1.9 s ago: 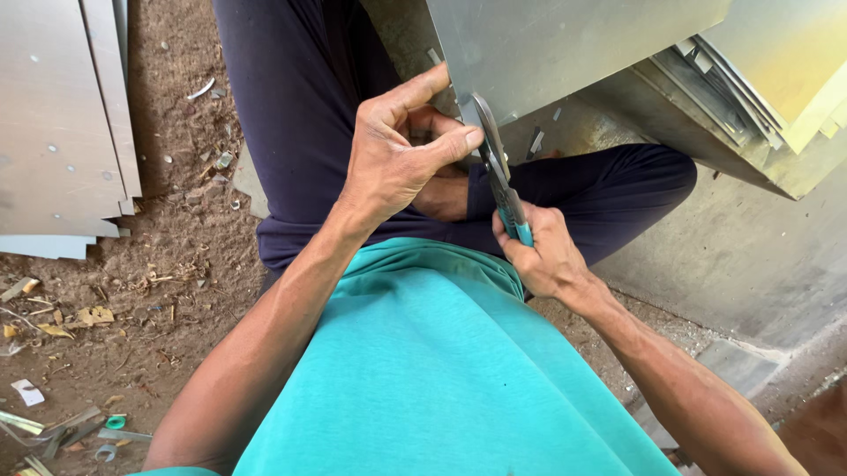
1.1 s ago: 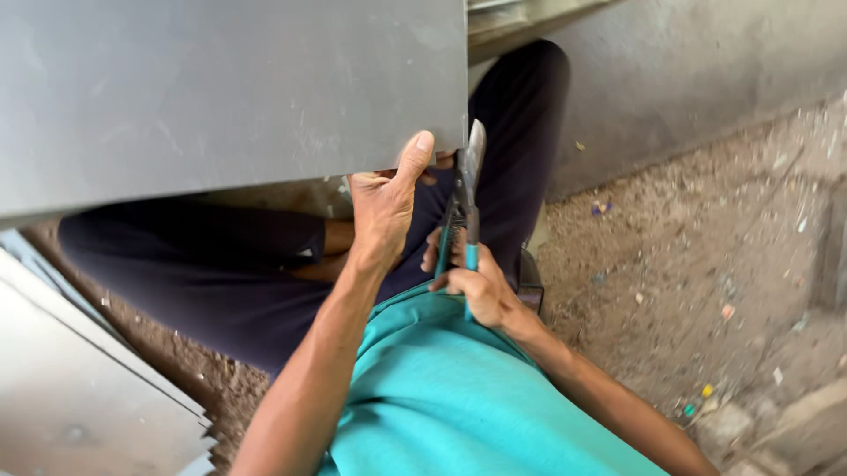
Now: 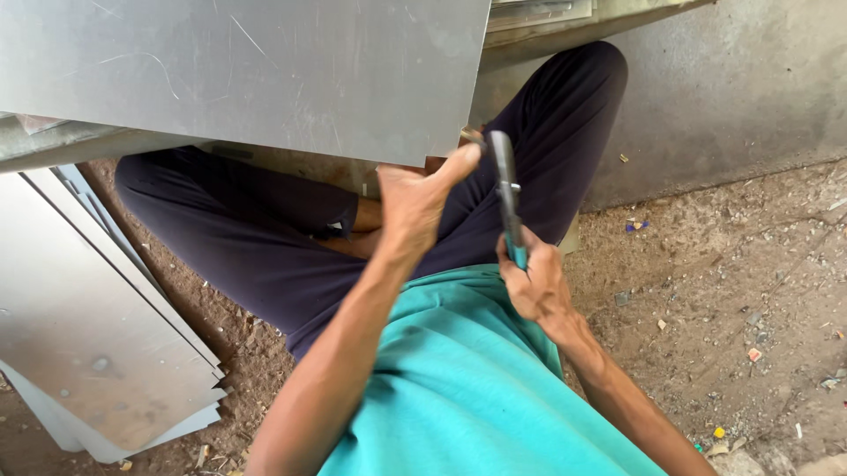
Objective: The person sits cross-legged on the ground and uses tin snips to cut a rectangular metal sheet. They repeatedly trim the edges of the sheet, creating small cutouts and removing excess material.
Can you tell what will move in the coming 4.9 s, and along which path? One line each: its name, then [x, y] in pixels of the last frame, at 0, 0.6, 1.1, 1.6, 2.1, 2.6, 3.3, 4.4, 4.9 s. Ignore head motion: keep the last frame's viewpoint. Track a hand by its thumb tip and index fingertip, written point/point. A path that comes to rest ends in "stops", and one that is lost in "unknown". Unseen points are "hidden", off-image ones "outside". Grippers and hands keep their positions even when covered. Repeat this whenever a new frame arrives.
tin snips with teal handles: [510, 205] [469, 215] [395, 234] [411, 232] [474, 214] [462, 207] [465, 193] [382, 216] [412, 205]
metal sheet with printed edge: [251, 66] [323, 80] [356, 96] [376, 96] [314, 118] [309, 127] [309, 131] [267, 151] [303, 116]
left hand: [473, 150]/[456, 133] [191, 190]/[213, 184] [288, 216]/[281, 188] [234, 155]/[252, 204] [416, 147]/[430, 144] [411, 154]/[416, 144] [406, 164]/[415, 156] [262, 251]/[221, 211] [300, 214]/[263, 175]
right hand: [507, 263]/[502, 260] [478, 276]/[471, 270] [423, 302]/[409, 283] [439, 287]/[437, 282] [474, 293]/[452, 250] [459, 274]/[447, 249] [452, 250]/[451, 247] [438, 272]/[406, 250] [458, 269]/[426, 242]

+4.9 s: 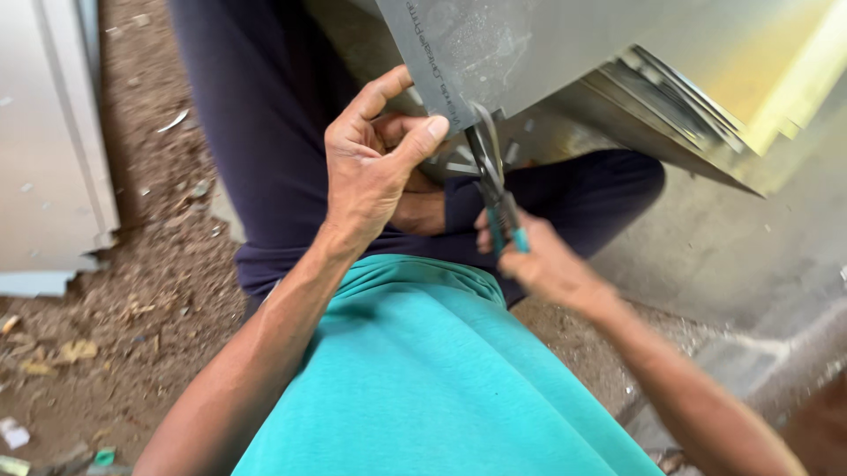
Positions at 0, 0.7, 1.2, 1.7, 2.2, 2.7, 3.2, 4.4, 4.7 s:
tin snips with teal handles: [494, 185] [483, 171] [507, 223] [500, 230] [532, 224] [531, 225] [541, 241] [523, 232] [480, 236]
metal sheet with printed edge: [529, 46] [504, 33] [514, 33] [494, 8] [532, 22] [537, 67] [532, 76] [531, 84] [561, 95]
left hand: [441, 126]/[422, 66] [458, 116]/[441, 65] [492, 125]/[492, 92] [492, 119]/[489, 117] [544, 128]/[539, 134] [576, 159]/[569, 163] [546, 154]/[542, 157] [527, 141]/[518, 136] [444, 124]/[442, 107]
right hand: [504, 262]/[479, 224] [476, 240]/[468, 233] [496, 287]/[482, 276] [489, 291]/[478, 280] [500, 280]/[495, 248] [500, 273]/[494, 254] [503, 283]/[496, 272] [497, 277]/[488, 270] [483, 301]/[468, 272]

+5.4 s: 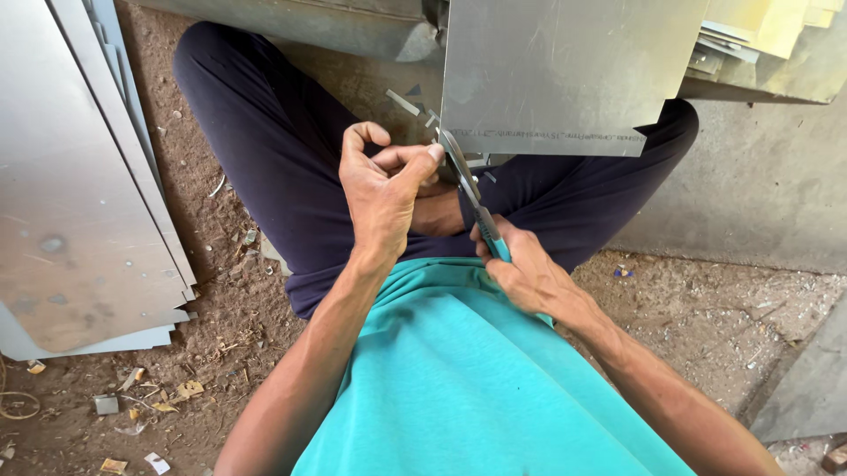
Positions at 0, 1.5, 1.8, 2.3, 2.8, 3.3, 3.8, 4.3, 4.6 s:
tin snips with teal handles: [474, 201] [495, 235] [512, 238] [408, 246] [445, 222] [394, 225] [466, 210] [465, 211] [473, 207]
metal sheet with printed edge: [562, 66] [186, 212] [440, 434] outside outside outside stops
plain grey metal sheet: outside outside outside outside outside outside outside outside [492, 18]
left hand: [435, 149]/[385, 138] [342, 196]/[384, 164] [211, 263]/[212, 199] outside unknown
right hand: [495, 266]/[479, 243] [506, 287]/[501, 284] [515, 280]/[505, 272] [450, 295]/[434, 289] [470, 278]/[454, 268] [434, 272]/[426, 265] [493, 263]/[488, 254] [514, 267]/[485, 241] [540, 251]/[504, 233]

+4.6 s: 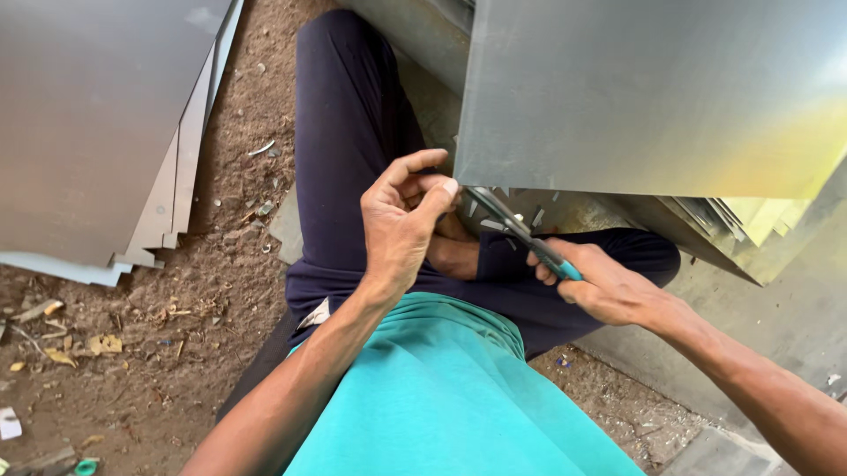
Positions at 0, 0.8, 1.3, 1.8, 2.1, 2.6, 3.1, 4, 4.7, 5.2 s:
tin snips with teal handles: [521, 234] [535, 245] [530, 258] [532, 233] [527, 231] [552, 276] [569, 259] [545, 278] [523, 218] [528, 205]
plain grey metal sheet: [648, 93] [656, 103] [614, 106] [666, 140] [662, 143] [648, 139] [650, 115] [648, 122] [620, 113] [619, 107]
left hand: [452, 183]/[443, 156] [503, 48]/[482, 68] [553, 146]/[531, 172] [562, 160]/[564, 151] [559, 158]/[554, 156] [583, 146]/[556, 171] [637, 199]/[621, 197] [573, 131]/[555, 123] [522, 170]/[514, 170] [521, 178]/[515, 180]
right hand: [570, 287]/[537, 266] [568, 295]/[562, 289] [526, 310]/[514, 295] [509, 287]/[502, 274] [507, 277]/[501, 274] [524, 320]/[515, 298] [538, 295]/[531, 272] [542, 327]/[526, 293] [526, 284]/[507, 241] [534, 273]/[520, 253]

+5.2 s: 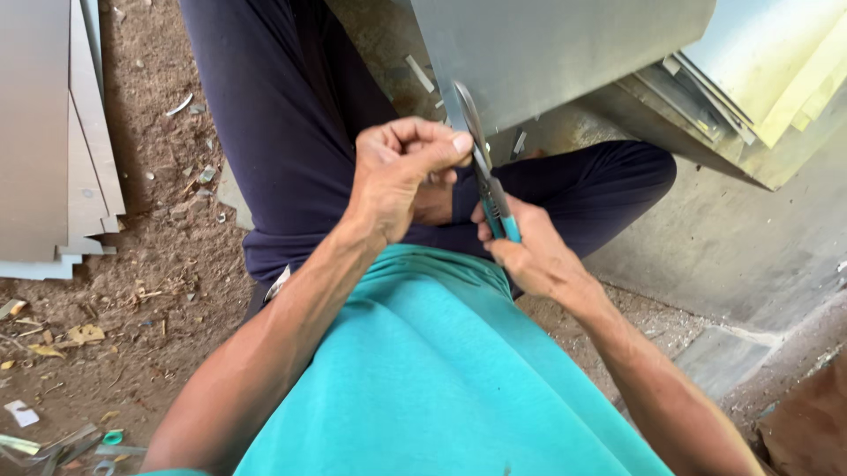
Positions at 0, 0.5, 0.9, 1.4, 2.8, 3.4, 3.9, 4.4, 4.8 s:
tin snips with teal handles: [484, 169] [486, 212] [504, 243] [489, 241] [540, 254] [569, 236] [546, 237] [542, 218] [531, 215]
plain grey metal sheet: [549, 46] outside outside outside outside [653, 48] [657, 28] [591, 19] [565, 14]
left hand: [461, 145]/[456, 146] [437, 125]/[428, 102] [521, 129]/[486, 140] [507, 152]/[480, 147] [550, 148]/[546, 149] [608, 198]/[600, 190] [620, 169]/[606, 158] [599, 163]/[590, 155] [590, 162]/[583, 158]
right hand: [497, 248]/[481, 226] [496, 269]/[494, 263] [486, 288]/[484, 284] [479, 288]/[477, 284] [496, 292]/[496, 256] [532, 278]/[531, 246] [519, 291]/[511, 253] [511, 273]/[509, 233] [500, 268]/[492, 255]

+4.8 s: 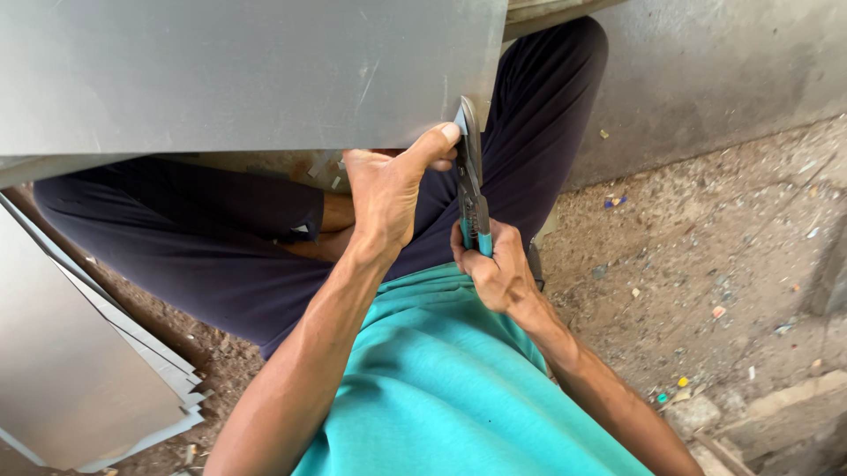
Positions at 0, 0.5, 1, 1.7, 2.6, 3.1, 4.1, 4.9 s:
tin snips with teal handles: [471, 185] [466, 224] [456, 224] [404, 219] [447, 221] [384, 244] [429, 217] [444, 196]
plain grey metal sheet: [245, 73] [235, 117] [255, 114] [234, 126] outside [286, 72] [192, 158] [246, 138]
left hand: [450, 132]/[444, 127] [327, 203]/[316, 196] [301, 202]/[299, 192] [311, 230]/[262, 226] [320, 199]/[319, 161] [258, 254]/[242, 218] [269, 188]/[309, 219] [379, 153]/[386, 141]
right hand: [469, 261]/[458, 249] [508, 277]/[481, 252] [510, 277]/[479, 255] [468, 273]/[441, 252] [484, 273]/[482, 269] [432, 310]/[405, 285] [456, 289]/[432, 257] [438, 265]/[434, 257]

